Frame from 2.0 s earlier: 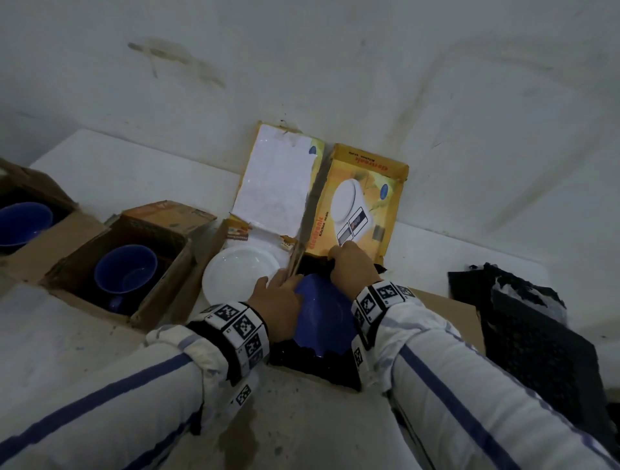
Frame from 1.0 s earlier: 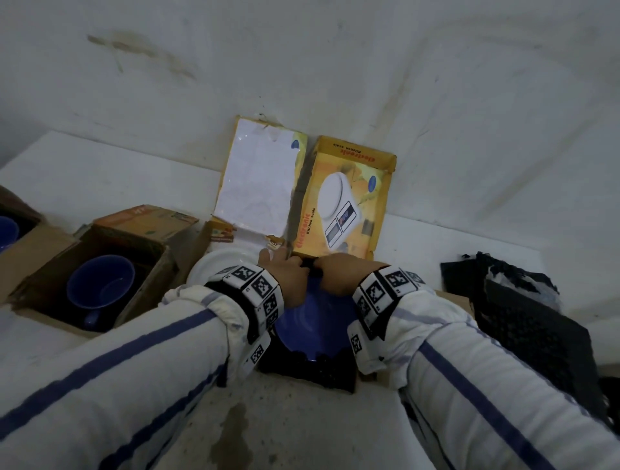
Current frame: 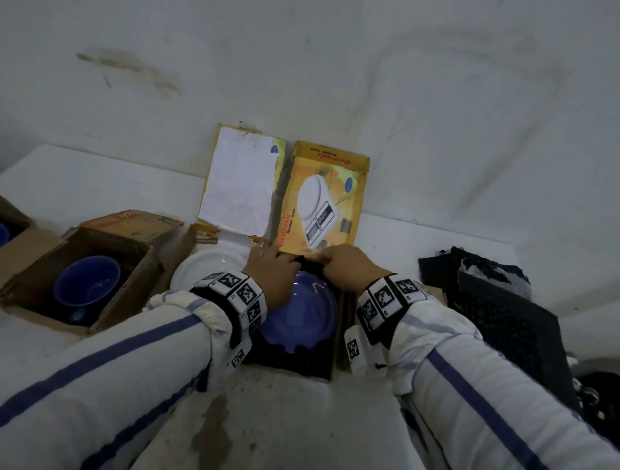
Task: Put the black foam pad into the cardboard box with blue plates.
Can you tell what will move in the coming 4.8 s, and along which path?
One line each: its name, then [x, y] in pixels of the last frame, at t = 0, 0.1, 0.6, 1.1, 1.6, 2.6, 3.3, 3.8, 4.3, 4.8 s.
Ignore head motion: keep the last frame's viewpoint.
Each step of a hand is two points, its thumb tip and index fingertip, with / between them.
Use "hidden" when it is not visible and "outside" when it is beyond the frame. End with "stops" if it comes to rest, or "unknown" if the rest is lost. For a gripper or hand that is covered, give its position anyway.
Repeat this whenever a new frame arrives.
small black textured foam pad: [499, 329] [499, 329] [487, 343] [500, 353] [366, 281] [310, 334] [296, 325] stops
large black foam pad: [535, 331] [535, 331] [535, 331] [535, 331] [535, 331] [535, 331] [494, 332] [498, 310] [395, 284] [294, 317]
left hand: [286, 283]/[300, 262] [311, 282]/[325, 260] [474, 341]/[482, 344] [499, 329]/[493, 330] [335, 281]/[327, 279] [316, 305]/[316, 281] [496, 336]/[483, 331] [516, 303]/[520, 311] [367, 273]/[372, 273] [240, 299]/[258, 268]
right hand: [327, 267]/[318, 263] [348, 267]/[339, 263] [512, 330]/[496, 316] [510, 336]/[501, 321] [384, 299]/[395, 290] [337, 293]/[335, 283] [510, 343]/[498, 322] [529, 324]/[528, 313] [446, 309]/[464, 299] [350, 302]/[338, 269]

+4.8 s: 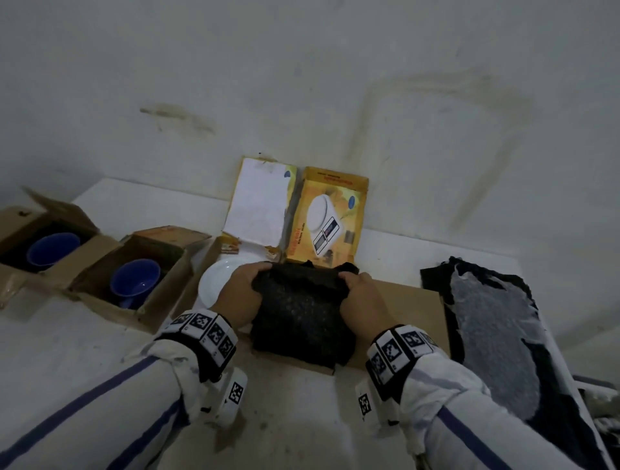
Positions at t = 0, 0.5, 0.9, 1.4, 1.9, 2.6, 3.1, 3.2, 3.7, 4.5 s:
large black foam pad: [302, 312] [308, 306] [312, 306] [327, 268] [317, 268] [313, 270] [306, 311] [306, 312] [306, 315] [301, 318]
left hand: [256, 292]/[272, 268] [271, 295]/[272, 271] [278, 286]/[281, 262] [314, 241]/[313, 234] [292, 218]/[293, 231] [297, 223]/[297, 216] [273, 270]/[279, 262] [272, 271]/[283, 267] [283, 305]/[289, 275] [276, 299]/[290, 269]
right hand: [351, 297]/[341, 270] [344, 298]/[342, 282] [342, 289]/[335, 264] [348, 256]/[356, 233] [350, 258]/[353, 250] [322, 272]/[333, 271] [350, 283]/[339, 280] [348, 283]/[340, 278] [323, 298]/[328, 299] [322, 294]/[328, 290]

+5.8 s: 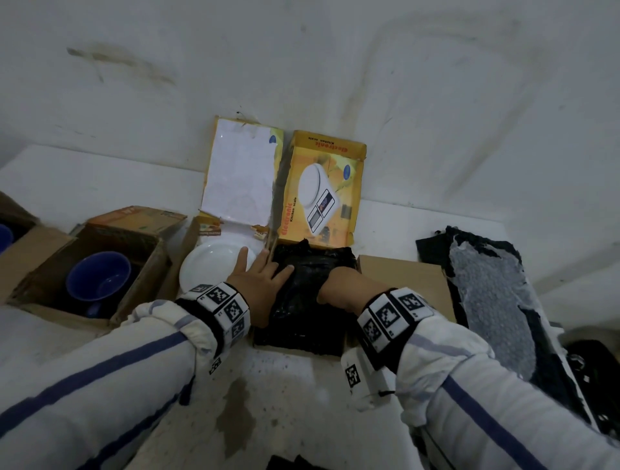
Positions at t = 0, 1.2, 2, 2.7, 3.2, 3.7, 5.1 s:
large black foam pad: [304, 298] [315, 303] [313, 311] [310, 314] [314, 315] [314, 316] [301, 274]
left hand: [269, 320]/[289, 261] [309, 329]/[299, 267] [322, 296]/[334, 264] [329, 294]/[340, 277] [337, 294]/[338, 278] [342, 296]/[338, 279] [348, 301]/[344, 276]
right hand: [323, 297]/[330, 303] [321, 267]/[329, 277] [334, 306]/[332, 300] [331, 312]/[336, 316] unknown

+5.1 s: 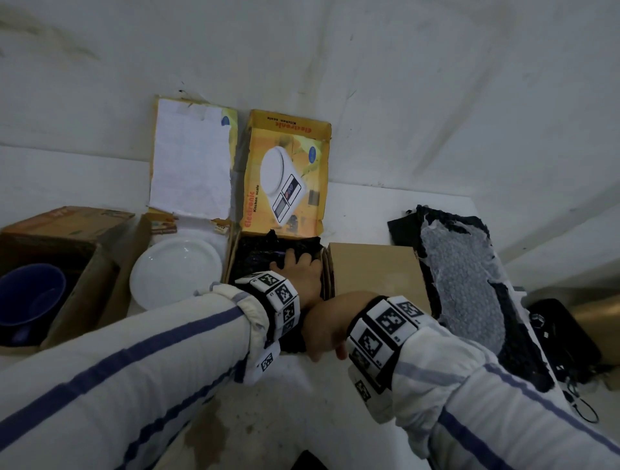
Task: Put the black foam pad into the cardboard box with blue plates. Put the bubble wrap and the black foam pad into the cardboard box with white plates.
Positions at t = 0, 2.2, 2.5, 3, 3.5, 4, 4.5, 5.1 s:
large black foam pad: [271, 266] [275, 304] [275, 304] [275, 304] [275, 304] hidden hidden hidden
cardboard box with yellow printed inner lid: [279, 240] [279, 243] [283, 244] [284, 256] [277, 294] [272, 305] [273, 310] [270, 311]
left hand: [320, 292]/[315, 265] [247, 201]/[246, 199] [253, 214]/[252, 211] [245, 232]/[252, 221] [238, 240]/[248, 245] [234, 306]/[229, 321] [225, 348]/[222, 334] [223, 349]/[219, 356]
right hand: [312, 345]/[309, 336] [317, 214]/[316, 207] [310, 207]/[312, 211] [323, 234]/[326, 241] [334, 267]/[317, 250] [314, 311]/[316, 316] [321, 345]/[312, 336] [318, 344]/[311, 321]

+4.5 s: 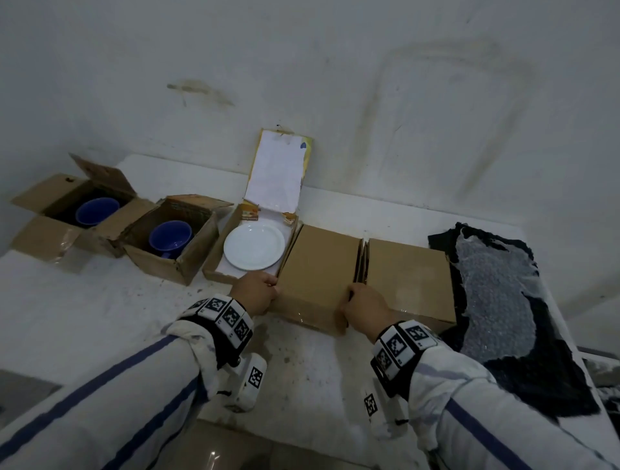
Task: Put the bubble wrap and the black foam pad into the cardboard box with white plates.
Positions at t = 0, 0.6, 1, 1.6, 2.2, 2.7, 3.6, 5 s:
cardboard box with yellow printed inner lid: [318, 276] [314, 277] [316, 276] [328, 226] [336, 204] [337, 199] stops
left hand: [280, 288]/[279, 283] [278, 292]/[275, 293] [279, 295]/[273, 295] [294, 201]/[293, 214] [302, 178]/[299, 188] [304, 164]/[304, 181] [306, 170]/[311, 162] [317, 205]/[316, 169]
right hand: [350, 305]/[345, 300] [348, 303]/[346, 290] [346, 314]/[349, 294] [365, 221]/[364, 221] [380, 186]/[375, 189] [379, 194]/[376, 180] [387, 183]/[380, 180] [387, 188]/[380, 181]

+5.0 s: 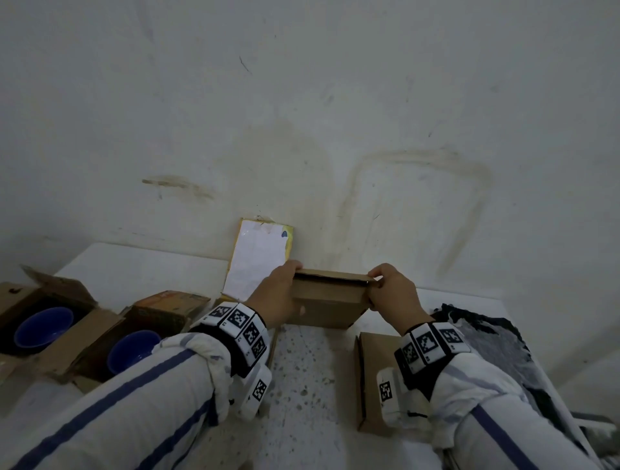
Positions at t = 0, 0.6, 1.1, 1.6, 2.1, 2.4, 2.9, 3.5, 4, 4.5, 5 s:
cardboard box with yellow printed inner lid: [327, 298] [330, 298] [331, 298] [329, 298] [328, 297] [325, 299] [320, 341] [315, 374] stops
clear bubble wrap sheet: [499, 352] [499, 352] [499, 352] [499, 352] [499, 352] [499, 352] [499, 352] [499, 352] [492, 374] [463, 399] [287, 364]
left hand: [305, 309]/[301, 267] [306, 292]/[300, 264] [307, 291]/[301, 267] [308, 291]/[301, 269] [315, 282]/[302, 267] [300, 275]/[301, 273] [289, 347]/[295, 331] [345, 368]/[350, 359] [457, 381]/[456, 373] [461, 353]/[443, 358] [278, 331]/[282, 323]
right hand: [376, 287]/[368, 279] [379, 281]/[378, 281] [379, 277]/[373, 274] [382, 277]/[372, 276] [369, 289]/[369, 265] [368, 275]/[370, 284] [366, 366]/[361, 356] [399, 375]/[395, 382] [482, 397]/[480, 398] [443, 347]/[455, 352] [282, 331]/[274, 326]

